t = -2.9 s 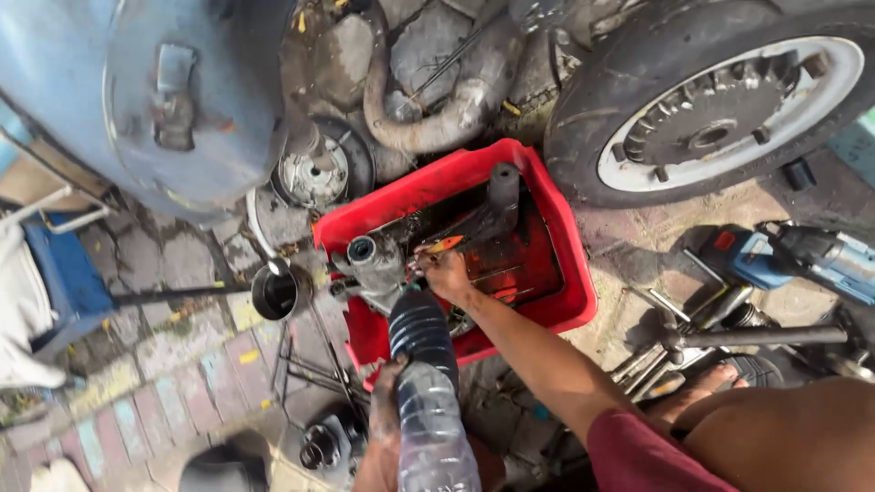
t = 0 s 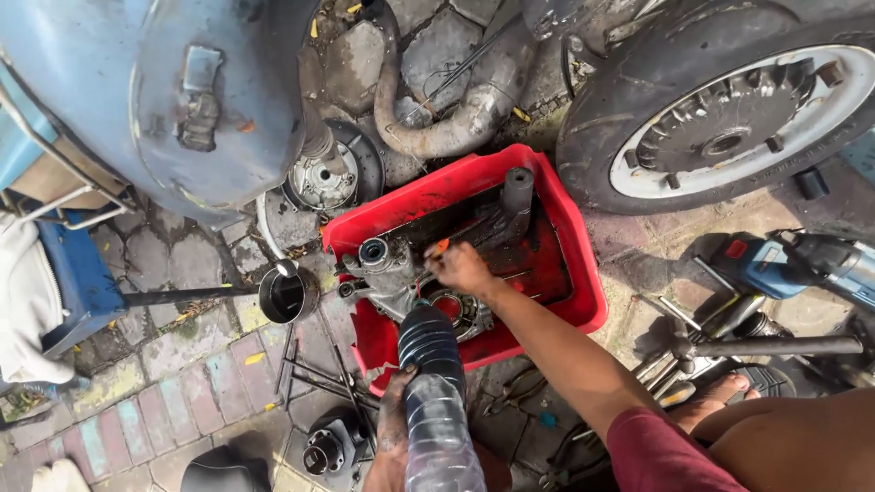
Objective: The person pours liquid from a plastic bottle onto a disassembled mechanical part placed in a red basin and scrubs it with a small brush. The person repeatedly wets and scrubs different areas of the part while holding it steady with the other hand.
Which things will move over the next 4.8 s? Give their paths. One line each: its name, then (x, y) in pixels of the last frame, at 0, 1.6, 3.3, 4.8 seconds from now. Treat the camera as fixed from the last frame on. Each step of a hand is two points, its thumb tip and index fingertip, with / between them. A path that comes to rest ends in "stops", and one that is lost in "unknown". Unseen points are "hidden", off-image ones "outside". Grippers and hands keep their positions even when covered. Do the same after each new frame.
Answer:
small orange-handled brush: (432, 256) (425, 263) (463, 214) (521, 237)
left hand: (416, 367)/(426, 365) (408, 375)/(421, 374) (416, 362)/(429, 361) (436, 347)/(446, 354)
right hand: (428, 264)/(436, 274) (434, 259)/(424, 260) (454, 210)/(458, 212) (515, 223)/(513, 225)

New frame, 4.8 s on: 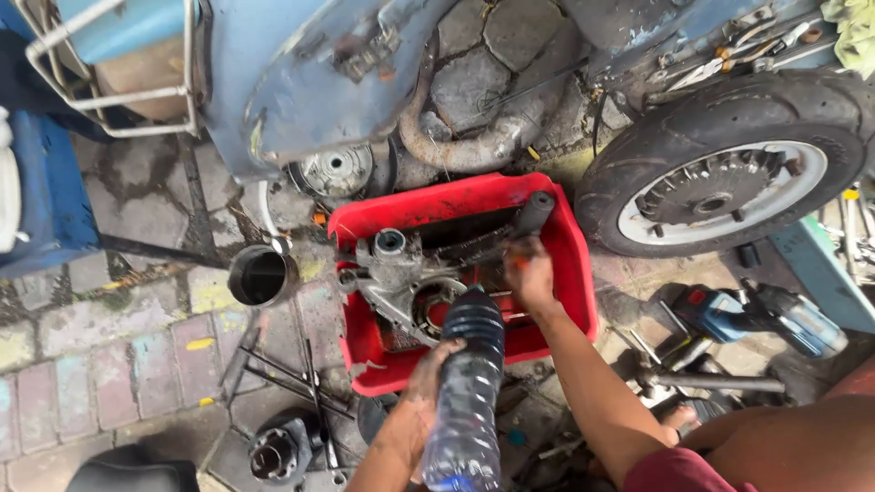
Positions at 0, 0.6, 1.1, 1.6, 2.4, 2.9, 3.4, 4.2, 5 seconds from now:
clear ribbed plastic bottle: (466, 391) (494, 376) (525, 368) (525, 362) (528, 361) (530, 356) (533, 358) (529, 345) (529, 344)
small orange-handled brush: (520, 260) (547, 257) (565, 232) (559, 232) (573, 202) (565, 182) (569, 181) (572, 167) (556, 167)
left hand: (464, 339)/(467, 350) (501, 331)/(505, 342) (541, 315)/(536, 318) (534, 322)/(535, 330) (523, 308)/(537, 325) (527, 300)/(533, 317) (528, 299)/(540, 318) (527, 292)/(534, 308) (525, 288)/(536, 309)
right hand: (516, 246)/(515, 247) (532, 252)/(531, 243) (550, 231)/(549, 230) (550, 231)/(551, 229) (568, 202)/(571, 207) (566, 187)/(561, 194) (561, 184)/(568, 203) (563, 178)/(558, 181) (552, 172)/(559, 190)

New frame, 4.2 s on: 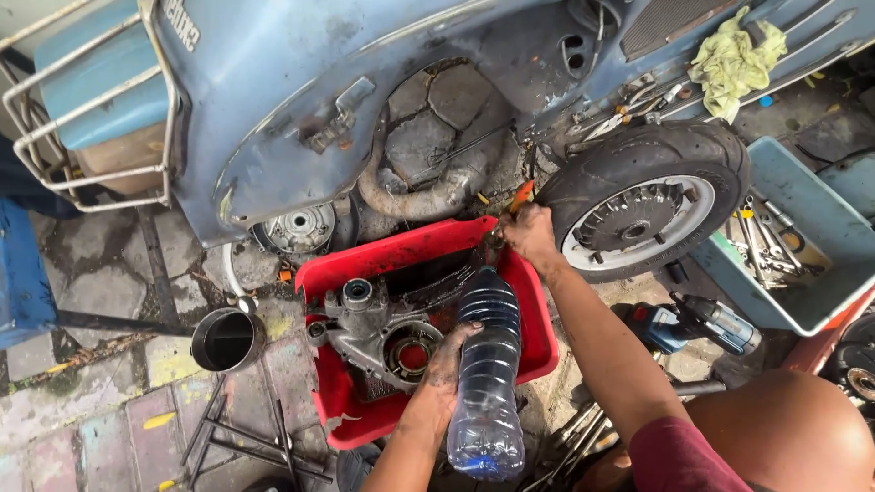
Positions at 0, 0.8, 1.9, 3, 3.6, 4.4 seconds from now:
right hand: (504, 221)/(501, 224) (496, 216)/(505, 231) (497, 215)/(506, 229) (493, 236)/(505, 240) (498, 231)/(505, 235) (495, 227)/(493, 233)

